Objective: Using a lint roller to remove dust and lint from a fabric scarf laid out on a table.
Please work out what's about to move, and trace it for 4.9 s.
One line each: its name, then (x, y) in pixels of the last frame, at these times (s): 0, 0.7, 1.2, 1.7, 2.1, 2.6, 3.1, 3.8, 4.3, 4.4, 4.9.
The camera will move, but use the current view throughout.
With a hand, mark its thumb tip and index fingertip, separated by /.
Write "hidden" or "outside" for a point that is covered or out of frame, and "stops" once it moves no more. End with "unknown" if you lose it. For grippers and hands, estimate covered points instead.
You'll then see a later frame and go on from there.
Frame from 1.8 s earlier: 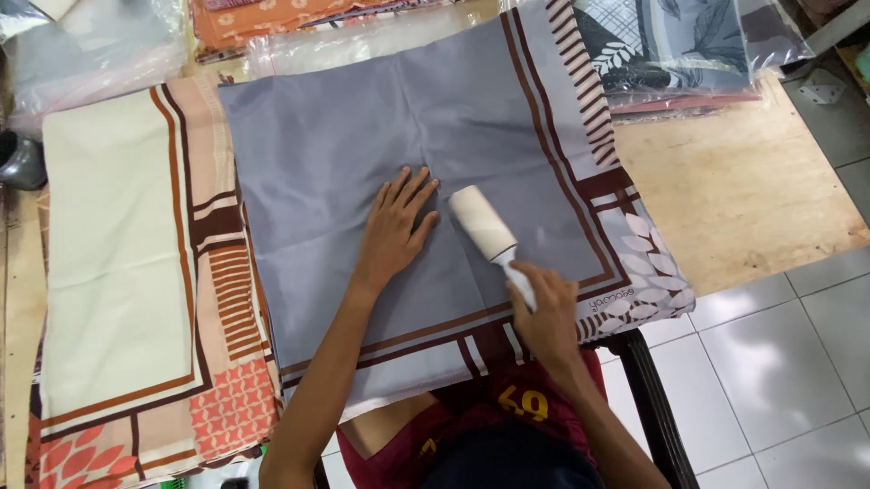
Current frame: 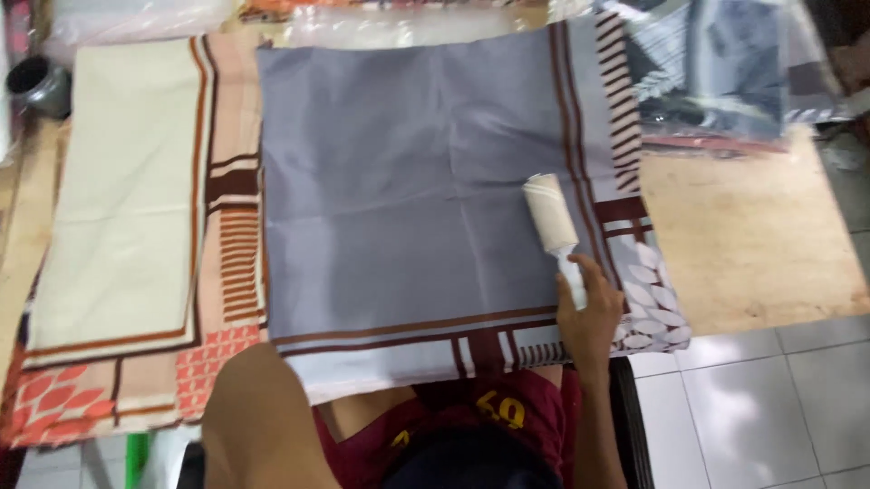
white lint roller: (557, 234) (555, 231) (559, 237) (554, 237) (572, 229) (518, 242) (613, 218) (453, 226) (462, 287) (470, 320) (456, 245)
left hand: (601, 288)/(575, 276) (374, 108)/(325, 115) unknown
right hand: (562, 274)/(570, 258) (559, 271)/(565, 257) (565, 278)/(571, 264) (558, 279)/(563, 264) (576, 273)/(585, 252) (533, 288)/(538, 267) (607, 258)/(620, 243) (487, 242)/(480, 226) (499, 290)/(486, 279) (509, 322)/(492, 308) (491, 255)/(483, 239)

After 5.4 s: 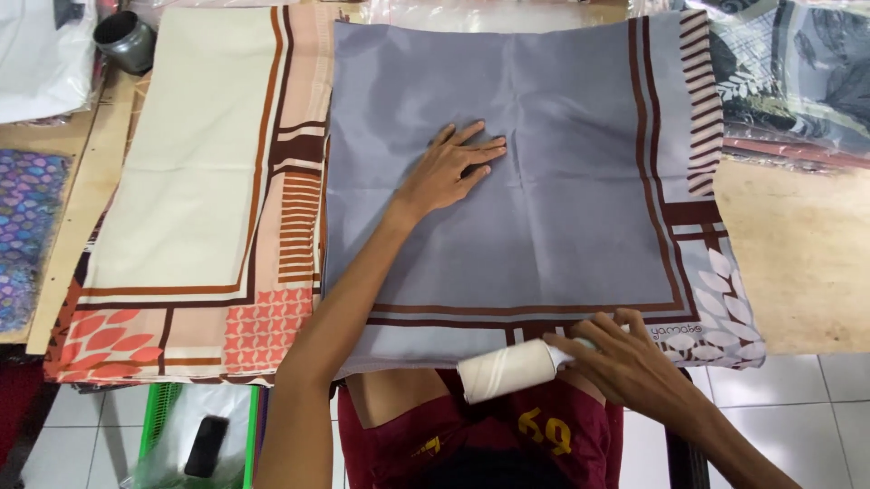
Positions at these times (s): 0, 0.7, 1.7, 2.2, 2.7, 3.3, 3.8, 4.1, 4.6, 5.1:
white lint roller: (530, 363) (574, 282) (713, 221) (621, 267) (612, 301) (768, 337) (665, 368) (756, 387) (718, 378) (591, 257)
left hand: (487, 167)/(506, 150) (509, 188)/(512, 148) (526, 234)/(523, 159) (528, 287)/(521, 226) (557, 338)/(547, 259) (552, 357)/(540, 274) (551, 354)/(540, 274) (552, 355)/(541, 274) (553, 356)/(543, 275) (545, 220)/(539, 171)
right hand: (571, 361)/(560, 346) (596, 332)/(603, 309) (700, 261)/(687, 259) (623, 316)/(607, 309) (619, 352)/(603, 340) (741, 376)/(729, 368) (647, 418)/(641, 400) (723, 424)/(716, 411) (693, 421)/(689, 405) (604, 300)/(591, 296)

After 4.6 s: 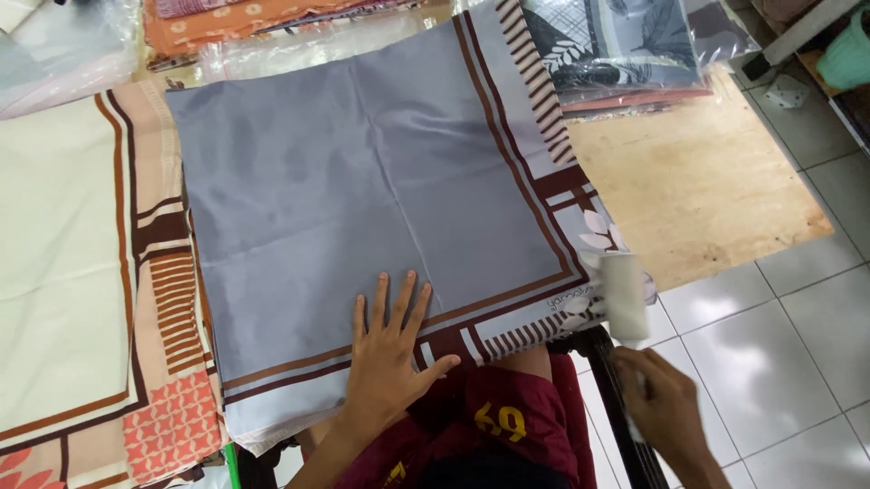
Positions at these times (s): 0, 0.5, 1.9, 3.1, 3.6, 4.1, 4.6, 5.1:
white lint roller: (627, 323) (473, 250) (561, 209) (514, 220) (469, 239) (583, 197) (555, 230) (490, 318)
left hand: (462, 357)/(429, 283) (423, 227)/(404, 182) (418, 212)/(397, 164) (417, 211)/(398, 165) (418, 211)/(398, 165) (418, 211)/(397, 167) (417, 211)/(398, 166) (437, 241)/(440, 200)
right hand: (616, 371)/(610, 357) (495, 287)/(484, 287) (558, 253)/(548, 247) (515, 261)/(504, 256) (483, 276)/(467, 269) (574, 241)/(565, 235) (558, 270)/(544, 261) (499, 367)/(496, 348)

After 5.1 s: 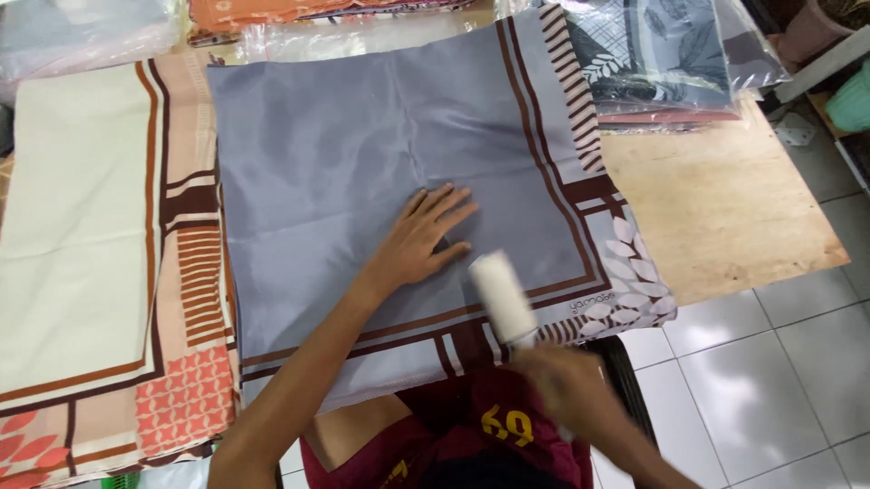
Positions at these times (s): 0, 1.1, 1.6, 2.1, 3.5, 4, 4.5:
white lint roller: (515, 322) (626, 346) (559, 366) (663, 339) (377, 257) (322, 302) (321, 237)
left hand: (471, 240)/(476, 200) (469, 241)/(475, 205) (469, 241)/(475, 206) (467, 239)/(472, 207) (273, 170)/(279, 170) (274, 178)/(275, 168) (273, 177)/(275, 167)
right hand: (522, 371)/(520, 352) (611, 389)/(605, 373) (558, 412)/(549, 395) (647, 378)/(635, 371) (409, 265)/(403, 251) (352, 304)/(342, 290) (351, 253)/(348, 239)

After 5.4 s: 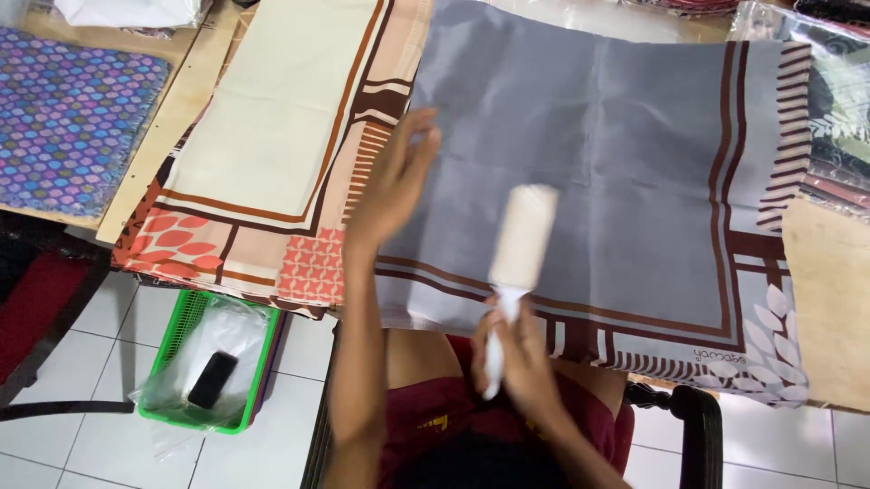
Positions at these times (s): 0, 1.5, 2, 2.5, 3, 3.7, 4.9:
white lint roller: (515, 269) (767, 386) (744, 385) (720, 294) (714, 249) (687, 256) (652, 272)
left hand: (434, 139)/(439, 120) (477, 265)/(464, 224) (476, 265)/(461, 224) (596, 213)/(600, 175) (616, 228)/(617, 165) stops
right hand: (500, 314)/(487, 304) (731, 426)/(728, 420) (713, 442)/(709, 437) (707, 332)/(717, 325) (708, 282)/(716, 279) (683, 289)/(696, 287) (656, 312)/(671, 310)

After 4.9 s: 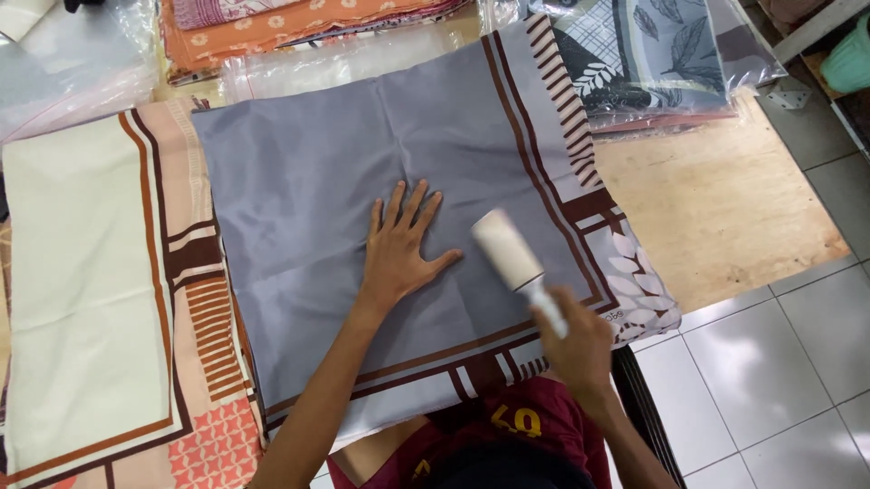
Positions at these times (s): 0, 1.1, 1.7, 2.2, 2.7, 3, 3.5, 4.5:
white lint roller: (521, 269) (657, 269) (611, 308) (563, 356) (631, 354) (674, 353) (742, 242) (713, 195)
grey scarf with brown striped border: (428, 225) (428, 225) (428, 225) (428, 225) (428, 225) (428, 225) (428, 225) (428, 247)
left hand: (466, 256)/(440, 195) (453, 246)/(438, 196) (502, 365)/(480, 293) (504, 367)/(482, 292) (508, 369)/(481, 294) (506, 371)/(482, 296) (533, 282)/(524, 227) (520, 61)/(515, 61)
right hand: (539, 304)/(551, 293) (645, 303)/(662, 300) (607, 350)/(623, 343) (579, 401)/(587, 385) (633, 396)/(644, 387) (660, 390)/(676, 380) (698, 279)/(709, 274) (689, 231)/(683, 231)

